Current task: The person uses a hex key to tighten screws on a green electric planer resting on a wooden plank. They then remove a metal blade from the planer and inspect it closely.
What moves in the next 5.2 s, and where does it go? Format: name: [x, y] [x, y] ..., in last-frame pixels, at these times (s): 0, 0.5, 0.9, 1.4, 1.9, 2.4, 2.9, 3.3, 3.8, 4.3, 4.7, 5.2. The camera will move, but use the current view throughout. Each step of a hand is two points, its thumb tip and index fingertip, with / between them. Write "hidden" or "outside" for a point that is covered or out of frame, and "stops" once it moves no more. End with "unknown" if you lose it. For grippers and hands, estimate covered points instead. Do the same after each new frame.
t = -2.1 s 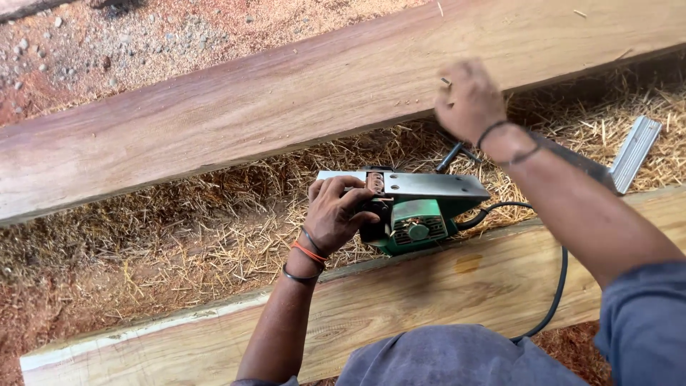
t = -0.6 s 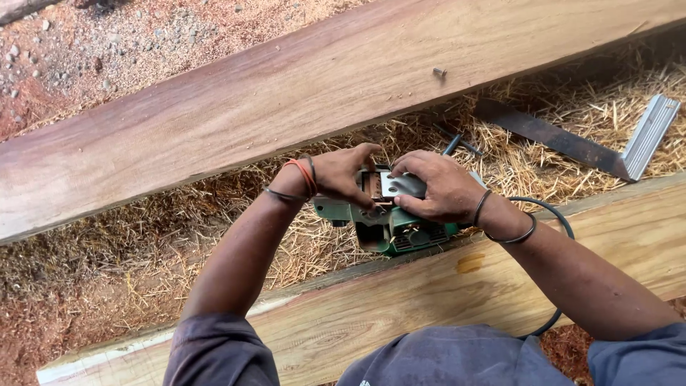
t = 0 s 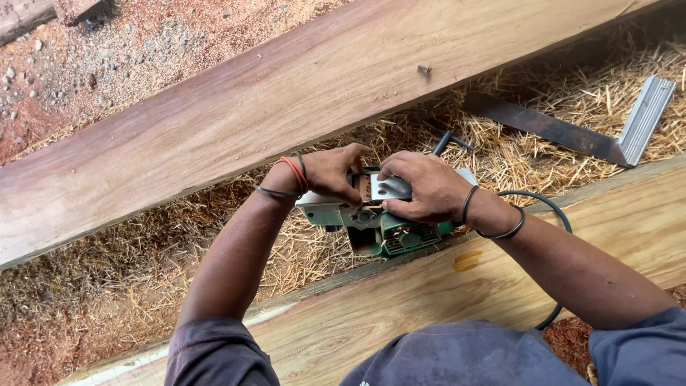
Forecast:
slotted metal planer blade: [358, 187] [358, 186] [355, 186] [321, 146] [293, 122] [289, 117] stops
left hand: [357, 206]/[366, 154] [359, 206]/[367, 160] [354, 204]/[364, 152] [315, 170]/[320, 100] [300, 143]/[278, 81] [358, 227]/[367, 187] [359, 227]/[377, 190] [357, 226]/[371, 196] [357, 228]/[366, 191] [359, 225]/[361, 196] [354, 224]/[371, 194] [355, 223]/[373, 188]

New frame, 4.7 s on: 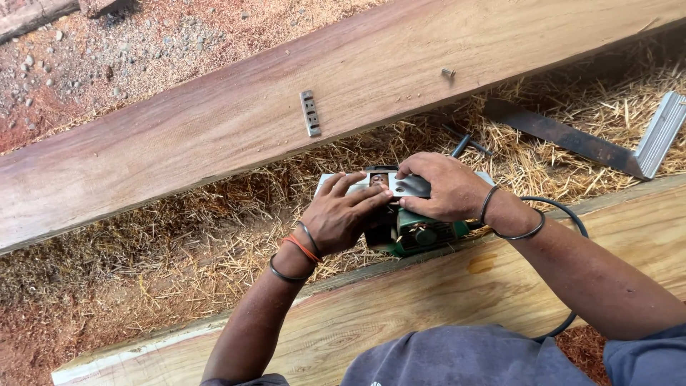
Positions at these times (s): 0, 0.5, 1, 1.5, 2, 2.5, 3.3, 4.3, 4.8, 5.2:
T-handle hex wrench: [463, 144] [463, 144] [463, 144] [463, 144] [462, 151] [467, 144] [398, 141] [391, 152] stops
left hand: [369, 221]/[387, 192] [370, 221]/[390, 187] [375, 221]/[383, 178] [377, 223]/[378, 190] [376, 223]/[377, 189] [378, 221]/[381, 188] [380, 219]/[384, 191] [382, 219]/[384, 191] [383, 219]/[384, 189] [382, 218]/[381, 195]
right hand: [402, 201]/[402, 179] [403, 201]/[403, 178] [401, 200]/[402, 178] [402, 200]/[403, 178] [456, 147]/[458, 135] [470, 143]/[476, 143] [403, 129]/[401, 132] [392, 140]/[403, 152] [383, 151]/[399, 145] [383, 146]/[400, 144]

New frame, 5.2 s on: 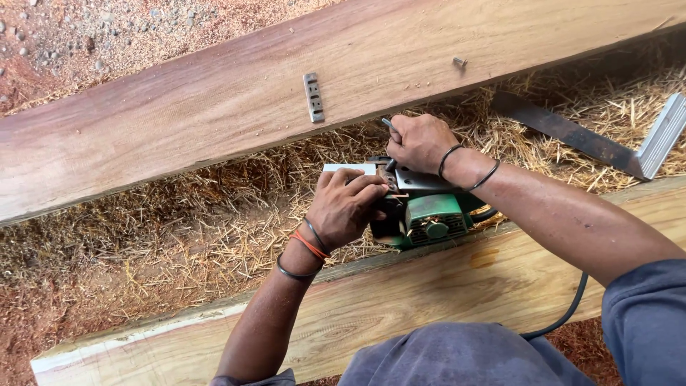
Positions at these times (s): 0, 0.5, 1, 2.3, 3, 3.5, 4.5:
T-handle hex wrench: [393, 148] [391, 151] [391, 138] [391, 151] [391, 155] [390, 152] [379, 164]
right hand: [387, 140]/[404, 140] [384, 146]/[398, 146] [385, 135]/[403, 131] [388, 154]/[400, 151] [387, 152]/[408, 157] [391, 154]/[399, 151] [374, 160]/[385, 155]

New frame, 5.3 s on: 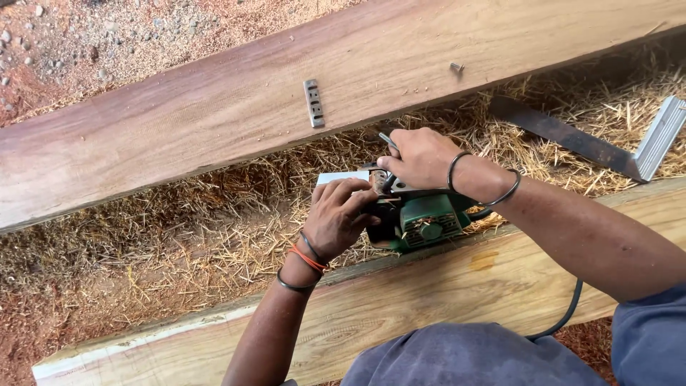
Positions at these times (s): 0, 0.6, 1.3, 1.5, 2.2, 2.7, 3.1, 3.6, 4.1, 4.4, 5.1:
T-handle hex wrench: [392, 161] [390, 165] [380, 167] [381, 163] [388, 165] [390, 168] [389, 167] [388, 171] [378, 179] [383, 184] [438, 116]
right hand: [383, 165]/[404, 160] [390, 163]/[404, 164] [385, 164]/[400, 169] [384, 160]/[397, 162] [384, 161]/[401, 160] [385, 159]/[403, 159] [386, 161]/[404, 159] [385, 160]/[400, 159] [375, 181]/[391, 172] [388, 187]/[393, 177] [436, 127]/[443, 124]

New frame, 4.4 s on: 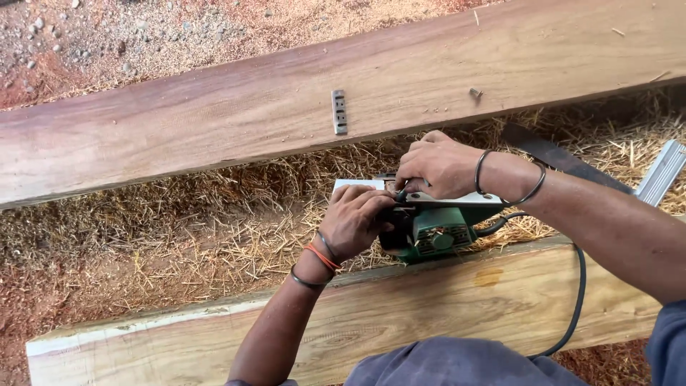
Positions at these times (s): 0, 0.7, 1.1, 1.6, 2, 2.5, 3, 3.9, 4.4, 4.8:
T-handle hex wrench: [406, 187] [463, 130] [481, 172] [484, 162] [484, 162] [484, 162] [484, 162] [484, 162] [487, 166] [488, 168]
right hand: [407, 192]/[412, 184] [457, 141]/[463, 139] [479, 166]/[495, 156] [403, 193]/[406, 195] [399, 192]/[405, 195] [396, 180]/[401, 181] [397, 176]/[401, 179] [394, 186]/[407, 194] [401, 180]/[406, 183] [499, 176]/[504, 172]

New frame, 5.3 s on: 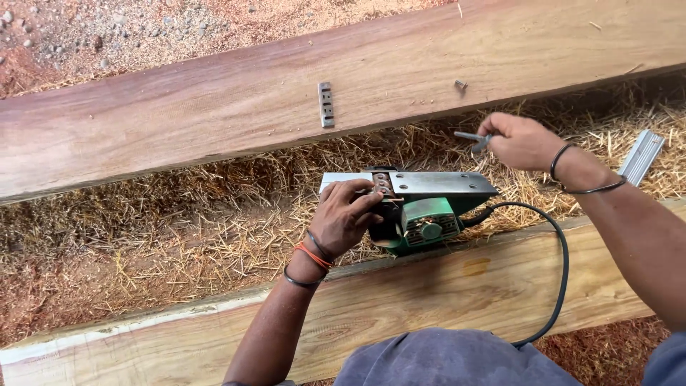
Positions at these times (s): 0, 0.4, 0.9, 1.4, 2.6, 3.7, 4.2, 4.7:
T-handle hex wrench: [480, 142] [394, 155] [391, 158] [389, 161] [422, 141] hidden hidden hidden
right hand: [495, 139]/[481, 143] [393, 153]/[403, 164] [391, 159]/[397, 171] [392, 164]/[404, 172] [436, 147]/[434, 148] [383, 182]/[391, 186] [385, 179]/[392, 183] [382, 183]/[386, 185]

